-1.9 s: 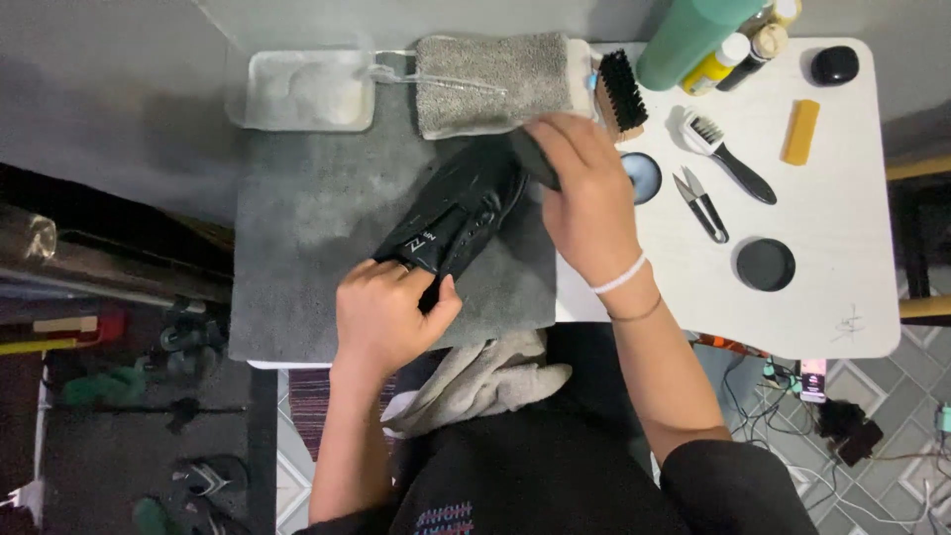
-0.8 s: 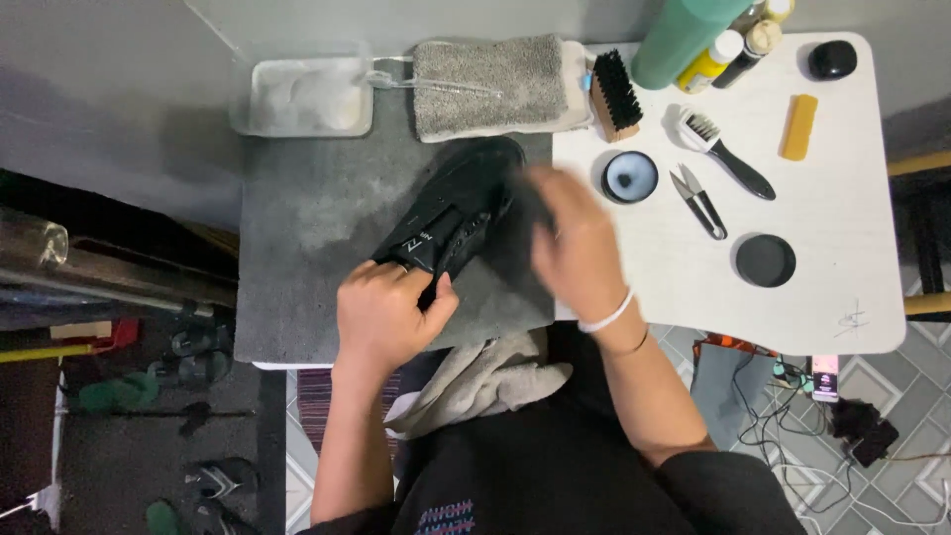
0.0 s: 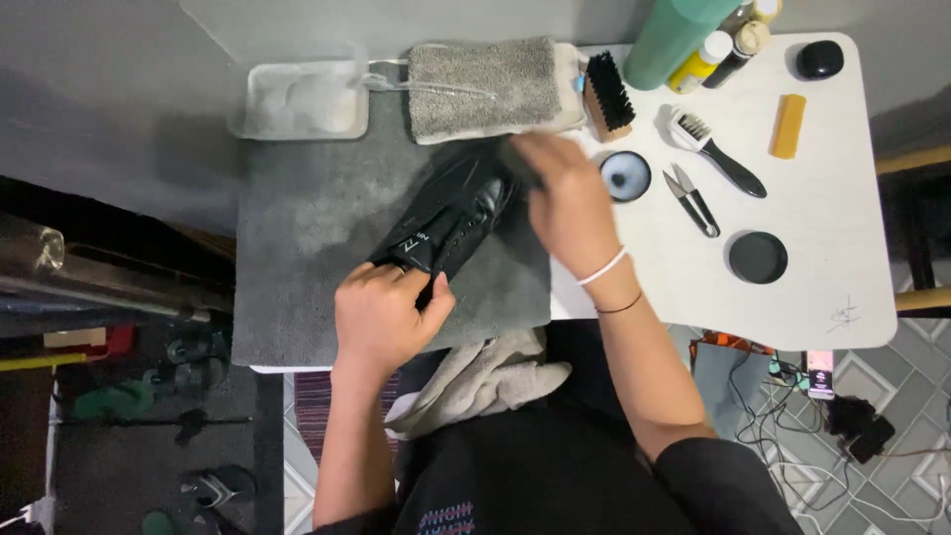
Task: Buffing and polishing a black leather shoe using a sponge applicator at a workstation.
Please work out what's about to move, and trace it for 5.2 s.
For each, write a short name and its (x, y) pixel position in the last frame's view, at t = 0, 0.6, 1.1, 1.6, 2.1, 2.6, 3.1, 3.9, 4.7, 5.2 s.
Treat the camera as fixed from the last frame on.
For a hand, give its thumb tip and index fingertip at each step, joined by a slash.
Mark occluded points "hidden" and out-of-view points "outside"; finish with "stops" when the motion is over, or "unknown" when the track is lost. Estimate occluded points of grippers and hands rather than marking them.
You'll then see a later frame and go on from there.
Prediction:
round black sponge applicator: (520, 163) (484, 196) (501, 194) (492, 221) (494, 225) (495, 228) (614, 187) (642, 170) (636, 195) (602, 217)
open shoe polish tin: (624, 175) (624, 175) (624, 175) (624, 175) (624, 175) (624, 175) (625, 175) (628, 176) (623, 197) (620, 191)
left hand: (440, 280)/(420, 302) (442, 278)/(421, 301) (437, 262)/(415, 294) (430, 233)/(438, 238) (502, 197)/(463, 210) (429, 198)/(462, 188) (432, 202)/(473, 192) (443, 203)/(469, 207) (439, 210)/(465, 210) (390, 190)/(454, 204)
right hand: (544, 194)/(513, 142) (494, 199)/(473, 174) (524, 201)/(492, 171) (503, 220)/(474, 205) (504, 225)/(478, 209) (512, 230)/(481, 216) (626, 204)/(595, 159) (646, 179)/(635, 155) (646, 206)/(641, 180) (614, 224)/(610, 206)

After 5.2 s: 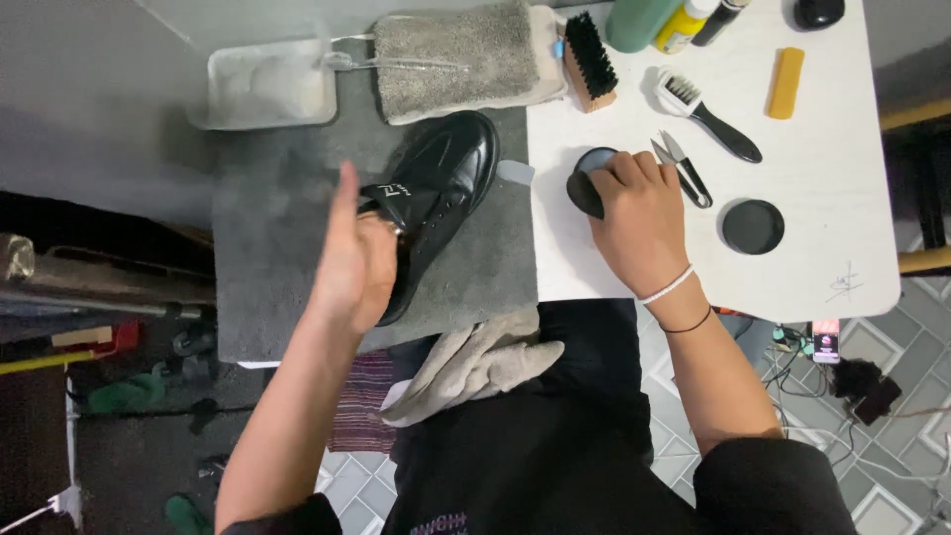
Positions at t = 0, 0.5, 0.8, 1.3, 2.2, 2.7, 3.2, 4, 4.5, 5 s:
black leather shoe: (434, 202) (432, 205) (425, 201) (409, 206) (417, 199) (431, 215) (428, 216) (422, 204) (388, 195) (397, 191)
round black sponge applicator: (587, 193) (648, 161) (604, 161) (430, 198) (423, 216) (440, 260) (450, 284) (447, 280) (430, 250) (424, 259)
open shoe polish tin: (597, 166) (609, 145) stops
left hand: (355, 178)/(428, 188) (386, 181)/(434, 173) (384, 193)/(418, 179) (374, 198)/(415, 184) (402, 229)/(426, 211) (454, 294)/(471, 282) (464, 329)/(477, 270) (420, 322)/(455, 260) (256, 260)/(365, 203) (266, 280)/(383, 204)
right hand: (599, 200)/(594, 181) (631, 152)/(640, 154) (599, 151)/(592, 141) (428, 202)/(403, 179) (431, 210)/(395, 202) (451, 282)/(412, 251) (477, 336)/(423, 276) (476, 323)/(418, 271) (439, 277)/(402, 230) (449, 309)/(390, 254)

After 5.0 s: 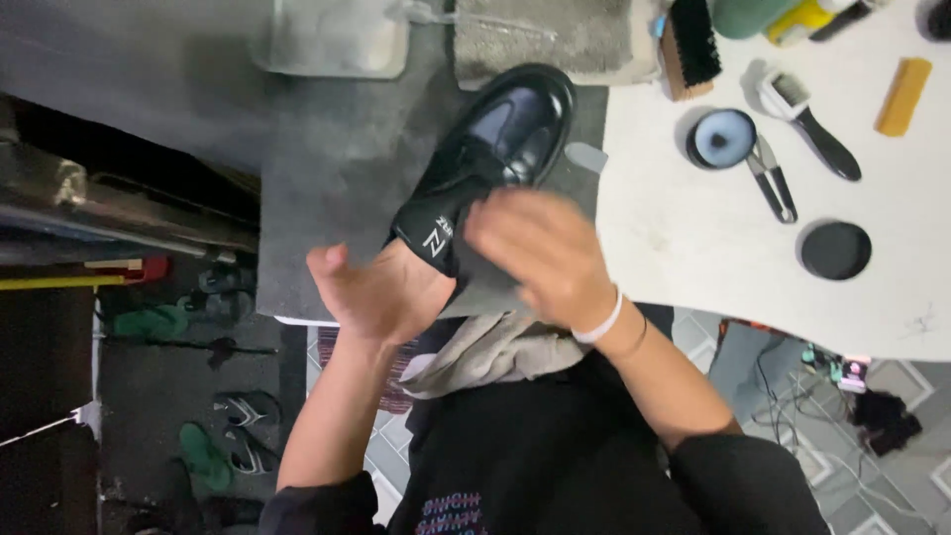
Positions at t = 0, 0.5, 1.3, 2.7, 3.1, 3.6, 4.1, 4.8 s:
black leather shoe: (480, 166) (504, 187) (488, 180) (497, 185) (491, 190) (494, 196) (489, 199) (471, 181)
round black sponge applicator: (502, 245) (500, 290) (559, 233) (524, 264) (533, 228) (541, 228) (543, 233) (499, 273)
left hand: (333, 246)/(461, 178) (338, 246)/(476, 187) (370, 222)/(485, 189) (422, 269)/(521, 214) (440, 262)/(533, 219) (408, 253)/(515, 216) (388, 288)/(501, 180) (361, 240)/(473, 174)
right hand: (524, 304)/(463, 234) (524, 319)/(464, 271) (560, 227)/(531, 193) (538, 265)/(484, 244) (541, 223)/(509, 189) (551, 232)/(516, 190) (561, 253)/(514, 198) (511, 313)/(474, 238)

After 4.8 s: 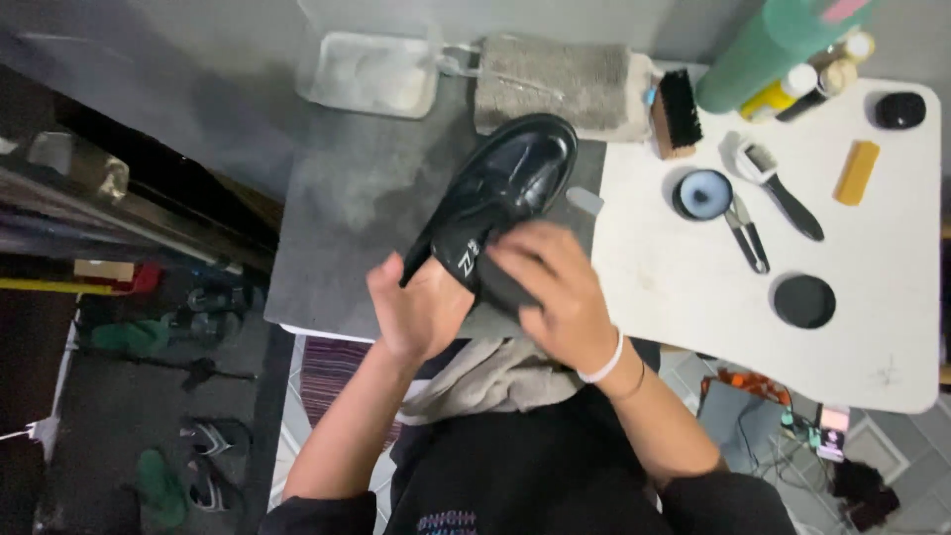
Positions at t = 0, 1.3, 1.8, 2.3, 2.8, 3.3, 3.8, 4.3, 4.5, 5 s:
black leather shoe: (487, 205) (500, 211) (516, 210) (499, 201) (492, 229) (535, 228) (563, 215) (555, 200) (559, 181) (535, 229)
round black sponge applicator: (508, 282) (526, 256) (514, 303) (500, 282) (550, 254) (673, 248) (695, 261) (688, 274) (719, 279) (676, 270)
left hand: (387, 245)/(488, 201) (396, 248)/(509, 207) (374, 228)/(504, 207) (375, 222)/(493, 195) (447, 310)/(475, 297) (499, 393)/(539, 284) (508, 399)/(560, 259) (436, 279)/(490, 215) (466, 272)/(506, 199) (504, 314)/(527, 230)
right hand: (519, 316)/(487, 253) (541, 300)/(506, 233) (539, 299)/(492, 296) (514, 313)/(485, 256) (563, 261)/(534, 226) (675, 243)/(664, 215) (700, 248)/(695, 226) (693, 262)/(689, 242) (719, 269)/(735, 244) (683, 285)/(645, 232)

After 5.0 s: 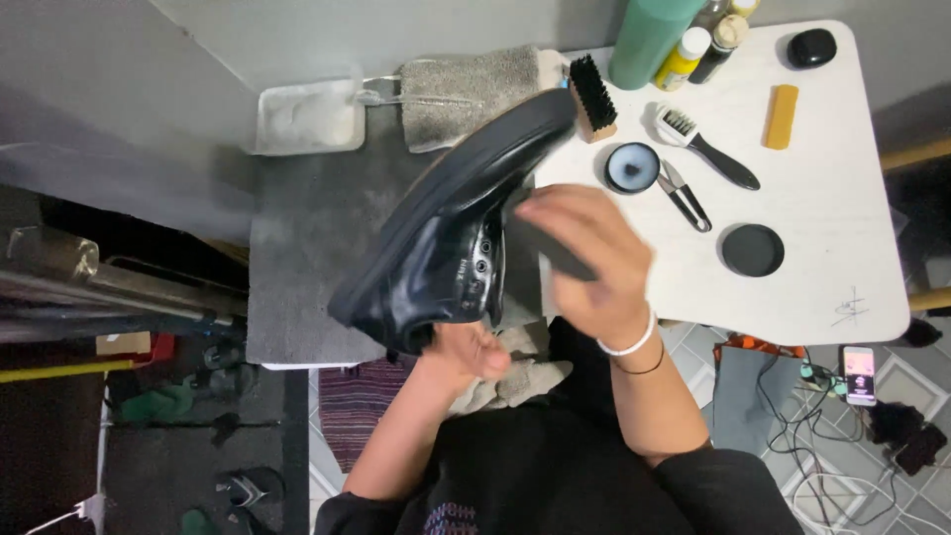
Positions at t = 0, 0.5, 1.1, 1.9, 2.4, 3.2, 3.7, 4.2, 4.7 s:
black leather shoe: (446, 230) (442, 229) (465, 202) (434, 175) (429, 156) (440, 160) (455, 154) (472, 127) (449, 119)
round black sponge applicator: (553, 242) (676, 177) (632, 204) (717, 185) (616, 185) (622, 172) (659, 153) (671, 131) (541, 143)
left hand: (428, 313)/(444, 233) (486, 340)/(466, 254) (520, 336)/(479, 241) (367, 245)/(423, 164) (351, 124)/(436, 122) (336, 80)/(458, 82) (379, 46)/(472, 108) (413, 32)/(469, 61) (404, 25)/(439, 49)
right hand: (558, 255)/(522, 214) (671, 168)/(673, 132) (635, 188)/(622, 183) (700, 171)/(709, 154) (617, 207)/(618, 171) (626, 188)/(639, 179) (649, 145)/(671, 168) (662, 120)/(656, 116) (555, 150)/(518, 143)

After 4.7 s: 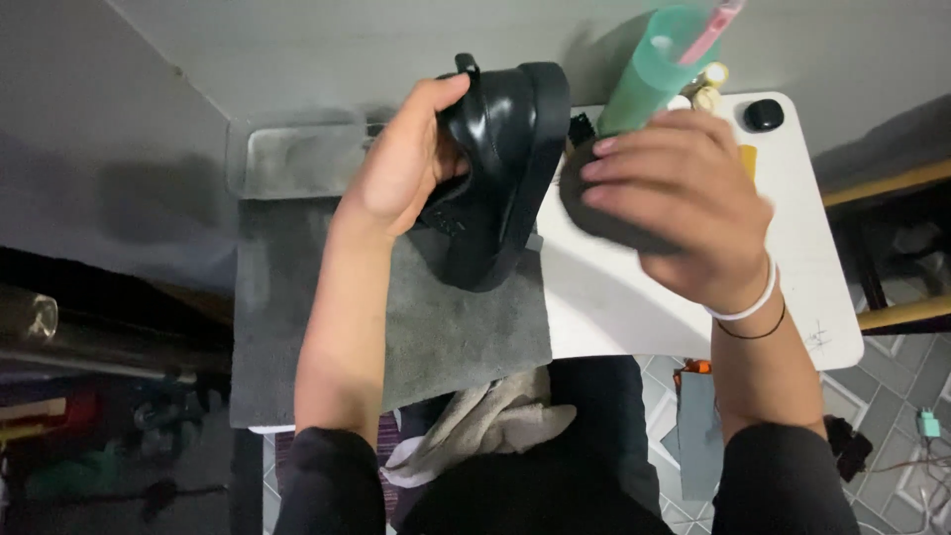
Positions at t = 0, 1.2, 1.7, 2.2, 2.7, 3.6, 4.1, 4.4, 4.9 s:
black leather shoe: (493, 171) (506, 142) (510, 135) (509, 133) (519, 135) (496, 134) (491, 136) (492, 131) (516, 152)
round black sponge applicator: (617, 201) (566, 167) (509, 219) (542, 178) (499, 222) (526, 194) (493, 249) (498, 229) (569, 194)
left hand: (459, 83)/(485, 106) (495, 69)/(463, 140) (490, 62)/(445, 125) (488, 62)/(445, 127) (499, 65)/(451, 125) (471, 58)/(523, 87) (456, 52)/(414, 120) (458, 50)/(482, 108) (492, 82)/(493, 149)
right hand: (632, 208)/(591, 200) (521, 179)/(528, 192) (475, 257)/(468, 231) (503, 193)/(495, 196) (470, 266)/(459, 255) (489, 229)/(483, 222) (477, 280)/(465, 272) (485, 266)/(477, 254) (522, 214)/(534, 215)

